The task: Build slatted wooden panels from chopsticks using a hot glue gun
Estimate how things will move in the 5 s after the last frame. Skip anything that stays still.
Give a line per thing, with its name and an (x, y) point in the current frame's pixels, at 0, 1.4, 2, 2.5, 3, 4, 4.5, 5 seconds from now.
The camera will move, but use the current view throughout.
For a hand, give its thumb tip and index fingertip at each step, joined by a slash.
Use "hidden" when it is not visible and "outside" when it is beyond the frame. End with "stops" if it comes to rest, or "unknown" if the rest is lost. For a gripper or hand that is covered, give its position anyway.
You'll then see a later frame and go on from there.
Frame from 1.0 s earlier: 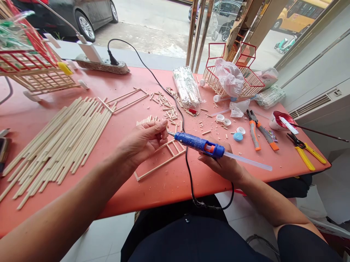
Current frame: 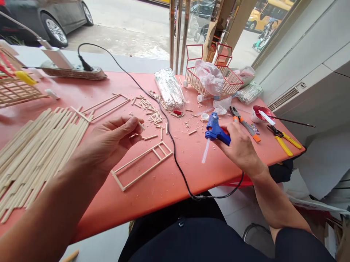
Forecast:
blue hot glue gun: (215, 130) (249, 135) stops
ladder-like chopstick frame: (143, 165) (143, 165) (143, 165) (152, 158) (157, 148) (159, 149) (159, 149) (151, 140)
short wooden stick piece: (140, 125) (166, 140) (161, 143) hidden hidden hidden hidden (158, 131)
left hand: (145, 118)/(139, 124) (172, 141)/(163, 144) (161, 146)/(152, 147) (147, 149)/(142, 153) (161, 140)/(158, 147) (159, 141)/(157, 146) (159, 140)/(157, 147) (150, 131)/(144, 140)
right hand: (211, 138)/(217, 130) (160, 147)/(169, 147) (165, 147)/(173, 147) (169, 144)/(173, 145) (170, 141)/(172, 144) (171, 143)/(172, 145) (167, 142)/(172, 144) (175, 126)/(186, 133)

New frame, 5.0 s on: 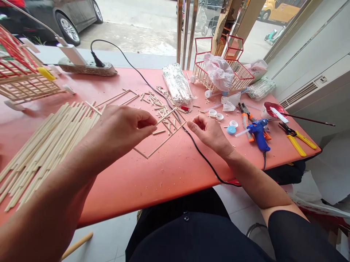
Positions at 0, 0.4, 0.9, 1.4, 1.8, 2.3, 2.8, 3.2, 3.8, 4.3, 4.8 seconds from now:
ladder-like chopstick frame: (160, 134) (160, 136) (165, 139) (170, 122) (169, 124) (168, 125) (168, 125) (169, 124) (167, 124) (167, 125) (170, 124)
short wooden stick piece: (166, 126) (168, 130) (173, 137) (177, 122) (175, 123) (175, 124) (174, 124) (176, 123) hidden hidden (176, 123)
left hand: (158, 126)/(153, 134) (158, 127)/(158, 133) (165, 130)/(166, 135) (170, 124)/(172, 119) (178, 128)/(177, 130) (177, 128)/(176, 134) (175, 129)/(175, 134) (171, 123)/(172, 128) (174, 121)/(170, 127) (172, 120)/(170, 127) (159, 106)/(159, 112)
right hand: (183, 121)/(193, 129) (185, 119)/(185, 127) (178, 136)/(183, 141) (185, 120)/(187, 128) (182, 123)/(184, 130) (179, 123)/(182, 130) (179, 123)/(182, 130) (181, 120)/(184, 129) (179, 122)/(183, 130) (178, 124)/(182, 131) (183, 120)/(185, 130)

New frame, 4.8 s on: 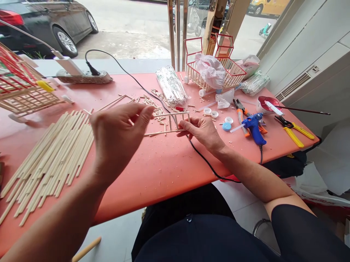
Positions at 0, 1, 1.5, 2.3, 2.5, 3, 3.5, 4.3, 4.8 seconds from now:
ladder-like chopstick frame: (162, 124) (170, 131) (170, 132) (170, 132) (171, 132) (169, 130) (166, 119) (176, 124) (178, 125)
short wooden stick piece: (170, 123) (180, 129) hidden hidden hidden hidden (172, 116) hidden hidden
left hand: (151, 107)/(152, 113) (158, 127)/(154, 133) (160, 129)/(156, 138) (159, 130)/(155, 138) (161, 130)/(156, 140) (157, 129)/(153, 138) (151, 122)/(148, 127) (165, 131)/(161, 137) (168, 133)/(164, 138)
right hand: (176, 120)/(180, 129) (175, 123)/(177, 130) (176, 125)/(177, 131) (175, 127)/(185, 133) (174, 129)/(182, 133) (180, 121)/(181, 122) (178, 119)/(181, 123) stops

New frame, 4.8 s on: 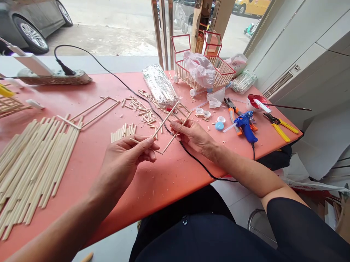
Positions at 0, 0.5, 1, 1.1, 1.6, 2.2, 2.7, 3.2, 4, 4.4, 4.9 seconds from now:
ladder-like chopstick frame: (170, 128) (155, 115) (132, 97) (127, 94) (143, 110) (154, 120) (156, 122) (156, 125) stops
short wooden stick piece: hidden (159, 104) (135, 90) (130, 85) (147, 101) hidden hidden hidden hidden hidden hidden
short wooden stick piece: hidden hidden (156, 132) (156, 132) (154, 133) (156, 116) (158, 117) (158, 122) (158, 122) (151, 134) (151, 134)
left hand: (159, 138)/(155, 143) (141, 128)/(137, 129) (117, 114)/(109, 117) (112, 112)/(104, 115) (128, 122)/(124, 124) (145, 130)/(140, 134) (148, 132)/(142, 134) (148, 134)/(143, 136) (147, 133)/(144, 135) (147, 134)/(143, 137) (148, 135)/(144, 138)
right hand: (169, 122)/(172, 128) (178, 108)/(171, 120) (164, 141)/(156, 138) (157, 141)/(151, 138) (157, 142)/(159, 145) (159, 115)/(157, 118) (158, 118)/(160, 120) (161, 122)/(159, 125) (161, 123)/(160, 127) (152, 136)/(153, 138) (152, 136)/(153, 139)

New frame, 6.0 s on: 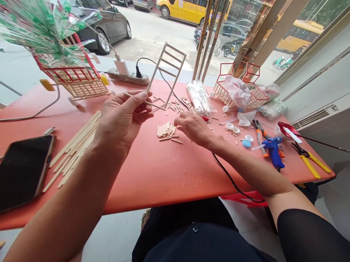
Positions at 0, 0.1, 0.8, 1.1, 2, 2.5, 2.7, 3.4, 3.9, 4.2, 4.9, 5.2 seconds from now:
ladder-like chopstick frame: (166, 76) (167, 77) (171, 86) (186, 101) (207, 133) (205, 129) (206, 131) (206, 145) (200, 147) (198, 148) (196, 150) (196, 144)
short wooden stick piece: (167, 72) (168, 73) (174, 81) (188, 98) hidden hidden (208, 125) hidden hidden hidden hidden (199, 140)
short wooden stick piece: hidden hidden (183, 129) (206, 123) (217, 125) (213, 118) (236, 108) (211, 125) (202, 142) (198, 147) (196, 149) (198, 145)
left hand: (156, 92)/(149, 93) (157, 93)/(150, 93) (156, 99)/(155, 97) (172, 111)/(169, 112) (198, 140)/(190, 138) (199, 140)/(190, 140) (200, 140)/(190, 142) (205, 150)/(198, 152) (203, 147)/(195, 154) (202, 149)/(194, 154) (199, 149)/(191, 155) (198, 145)/(190, 151)
right hand: (178, 126)/(176, 128) (178, 126)/(176, 128) (188, 126)/(186, 130) (210, 129)/(208, 129) (214, 131)/(217, 126) (217, 121)/(216, 123) (231, 112)/(232, 114) (211, 126)/(212, 129) (206, 141)/(206, 142) (201, 146)/(200, 149) (198, 148)/(197, 148) (209, 134)/(213, 141)

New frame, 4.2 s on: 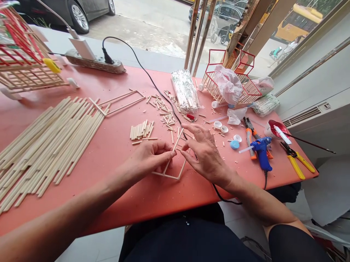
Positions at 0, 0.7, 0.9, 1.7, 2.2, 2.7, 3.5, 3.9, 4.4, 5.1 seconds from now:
ladder-like chopstick frame: (178, 154) (176, 155) (176, 149) (178, 146) (177, 147) (177, 147) (177, 144) (179, 139) (176, 131) (180, 135)
short wooden stick piece: hidden hidden (179, 143) (179, 140) (179, 141) (179, 142) (179, 139) (182, 135) (179, 128) (182, 131)
short wooden stick piece: (180, 150) (177, 153) (178, 149) (178, 147) (178, 148) (177, 149) (177, 146) (179, 141) (175, 133) (177, 137)
left hand: (182, 156)/(173, 160) (179, 155)/(171, 160) (178, 150)/(168, 157) (177, 146)/(169, 155) (180, 146)/(169, 156) (177, 146)/(169, 157) (175, 144)/(169, 152) (175, 143)/(170, 145) (169, 137)/(165, 140) (170, 141)/(166, 143)
right hand: (183, 150)/(182, 152) (179, 152)/(179, 152) (192, 136)/(197, 144) (178, 150)/(185, 154) (176, 151)/(184, 154) (176, 153)/(186, 155) (177, 149)/(183, 153) (179, 145)/(185, 150) (186, 142)/(188, 146) (258, 153)/(266, 145)

